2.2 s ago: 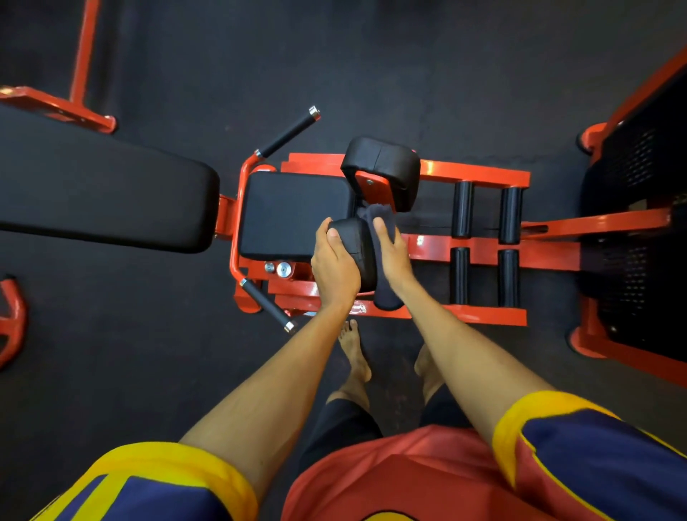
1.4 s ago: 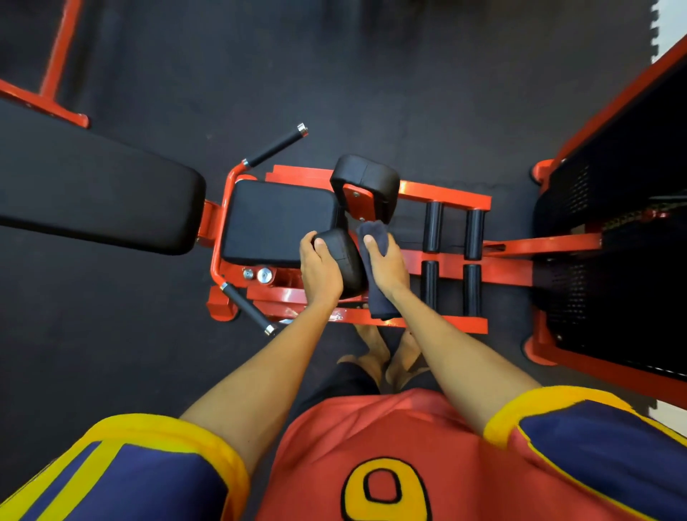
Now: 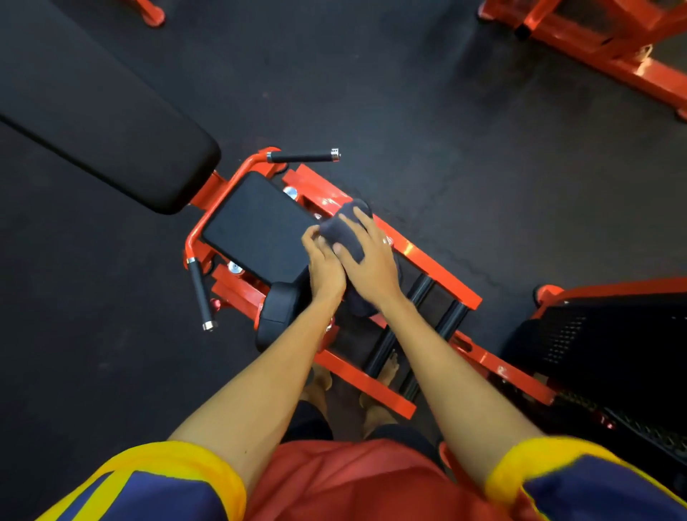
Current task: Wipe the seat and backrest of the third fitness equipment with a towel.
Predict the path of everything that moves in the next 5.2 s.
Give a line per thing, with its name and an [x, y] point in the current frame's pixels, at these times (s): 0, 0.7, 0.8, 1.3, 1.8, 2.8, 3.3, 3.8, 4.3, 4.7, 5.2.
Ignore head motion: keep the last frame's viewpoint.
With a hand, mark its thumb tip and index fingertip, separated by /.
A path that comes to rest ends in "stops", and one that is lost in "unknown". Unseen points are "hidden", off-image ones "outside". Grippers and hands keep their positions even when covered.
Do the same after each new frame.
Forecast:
dark blue-gray towel: [352, 242] [361, 225] [355, 229] [362, 230] [370, 245] [371, 273] [367, 276] [359, 240] [368, 233] [366, 243] [358, 242]
left hand: [321, 238]/[319, 229] [319, 233]/[321, 224] [318, 233]/[319, 223] [320, 233]/[323, 223] [325, 231]/[328, 217] [329, 233]/[328, 225] [324, 221]/[325, 217] [332, 209]/[332, 212] [329, 208]/[333, 214] [335, 203]/[347, 199] [327, 218]/[342, 219]
right hand: [339, 247]/[344, 220] [339, 204]/[338, 211] [333, 209]/[332, 210] [348, 202]/[343, 211] [359, 219]/[351, 224] [389, 251]/[377, 256] [376, 249]/[369, 254] [360, 221]/[359, 211] [359, 198]/[348, 209] [376, 216]/[377, 216] [335, 229]/[348, 205]

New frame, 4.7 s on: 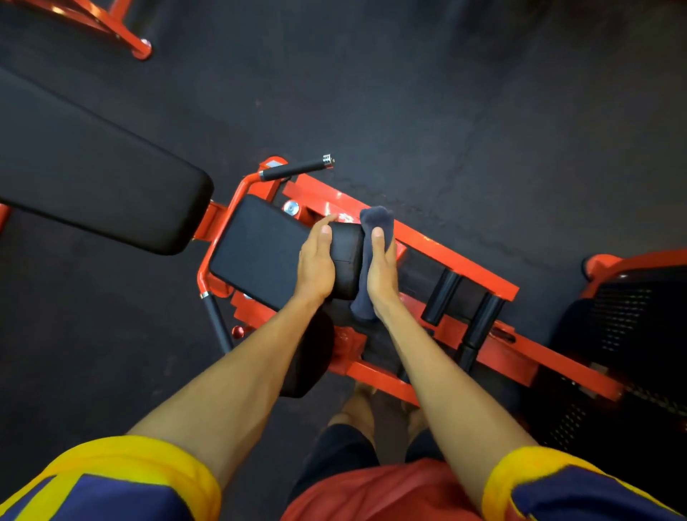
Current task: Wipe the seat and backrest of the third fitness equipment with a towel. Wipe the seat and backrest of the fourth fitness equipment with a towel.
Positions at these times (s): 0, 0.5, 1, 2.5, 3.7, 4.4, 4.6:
dark blue-gray towel: [370, 261] [356, 269] [354, 302] outside outside outside outside
left hand: [325, 229]/[339, 219] [321, 245]/[338, 241] [322, 239]/[339, 241] outside outside outside outside
right hand: [376, 232]/[379, 228] [328, 260]/[339, 230] [340, 302]/[360, 268] outside outside outside outside

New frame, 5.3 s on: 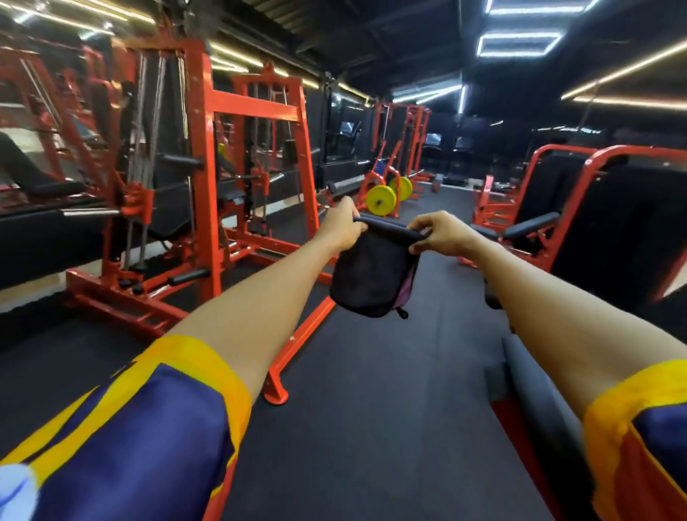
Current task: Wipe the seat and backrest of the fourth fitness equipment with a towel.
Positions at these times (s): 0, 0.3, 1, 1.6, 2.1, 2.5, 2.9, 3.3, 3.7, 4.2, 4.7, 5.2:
dark blue-gray towel: [375, 264] [383, 241] [420, 224] [480, 262] [490, 270] [503, 276] [512, 280] [508, 281] [501, 282] stops
left hand: [363, 224]/[354, 218] [375, 208]/[369, 203] [418, 197]/[416, 199] [477, 235]/[477, 238] [487, 254]/[487, 255] [498, 264]/[499, 264] [491, 271]/[493, 272] [490, 277]/[491, 280] [490, 280]/[488, 279] stops
right hand: [411, 253]/[408, 236] [413, 231]/[412, 220] [445, 216]/[444, 211] [494, 255]/[506, 253] [489, 257]/[497, 264] [501, 270]/[510, 272] [510, 275]/[521, 275] [504, 277]/[514, 277] [497, 278]/[505, 276] [495, 280]/[502, 277] [496, 276]/[501, 274] [500, 279]/[507, 279]

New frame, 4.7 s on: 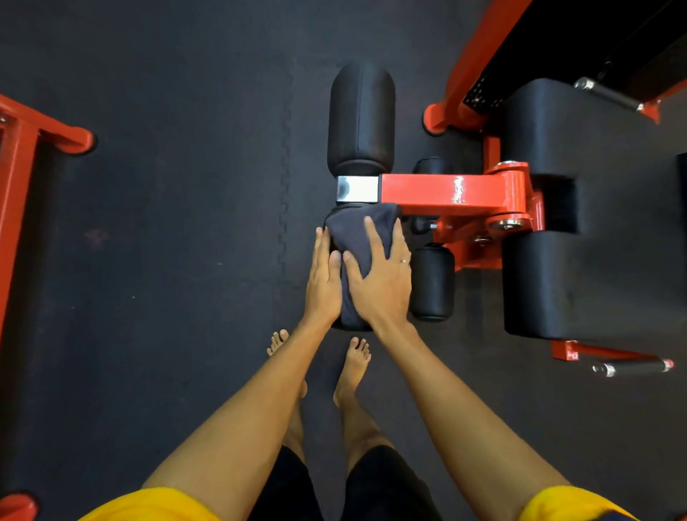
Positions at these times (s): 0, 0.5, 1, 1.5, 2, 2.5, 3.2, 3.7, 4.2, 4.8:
dark blue-gray towel: [363, 261] [373, 285] [367, 300] [365, 307] [380, 247] [373, 289] [380, 268] [378, 292] [374, 299] [364, 300]
left hand: [335, 254]/[326, 229] [331, 252]/[322, 231] [335, 250]/[325, 226] [329, 251]/[319, 230] [339, 257]/[327, 232] [340, 255]/[325, 230] [349, 252]/[328, 231] [344, 258]/[323, 238] [332, 254]/[327, 251] [331, 262]/[333, 263]
right hand: [351, 250]/[374, 215] [366, 270]/[392, 240] [357, 292]/[381, 256] [355, 302]/[379, 267] [391, 225]/[407, 223] [362, 278]/[388, 248] [373, 244]/[394, 220] [373, 273]/[392, 246] [365, 289]/[386, 257] [351, 295]/[363, 260]

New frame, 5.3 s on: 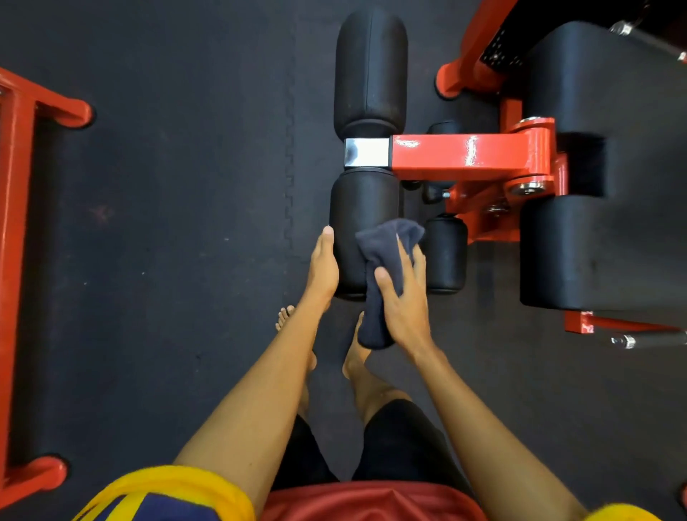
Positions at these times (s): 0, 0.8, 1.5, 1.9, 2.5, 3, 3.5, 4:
dark blue-gray towel: [384, 276] [383, 243] [394, 294] [428, 321] [474, 287] [454, 259] [455, 275] [455, 263]
left hand: [332, 226]/[333, 230] [341, 234]/[326, 223] [337, 312]/[342, 307] [373, 311]/[376, 311] [424, 267]/[421, 270] [424, 238]/[422, 246] stops
right hand: [381, 264]/[398, 233] [372, 225]/[380, 192] [393, 289]/[398, 249] [427, 308]/[438, 278] [471, 275]/[485, 258] [446, 253]/[458, 235] [453, 268]/[461, 250] [448, 261]/[461, 241]

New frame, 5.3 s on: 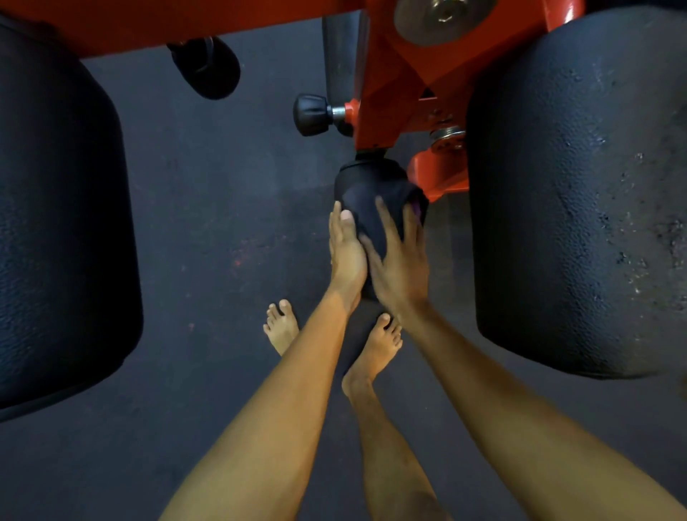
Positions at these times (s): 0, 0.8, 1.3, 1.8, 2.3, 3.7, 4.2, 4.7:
dark blue-gray towel: [386, 230] [384, 219] [387, 203] [385, 229] [387, 273] [387, 211] [387, 257] [388, 286]
left hand: [346, 209]/[341, 206] [331, 206]/[353, 215] [338, 214]/[341, 220] [334, 206]/[354, 220] [326, 200]/[356, 223] [343, 226]/[346, 226] [330, 218]/[369, 230] [309, 205]/[349, 213]
right hand: [363, 234]/[384, 197] [364, 221]/[380, 182] [357, 198]/[378, 162] [359, 231]/[378, 193] [365, 279]/[384, 238] [360, 209]/[379, 173] [370, 260]/[380, 222] [366, 302]/[377, 262]

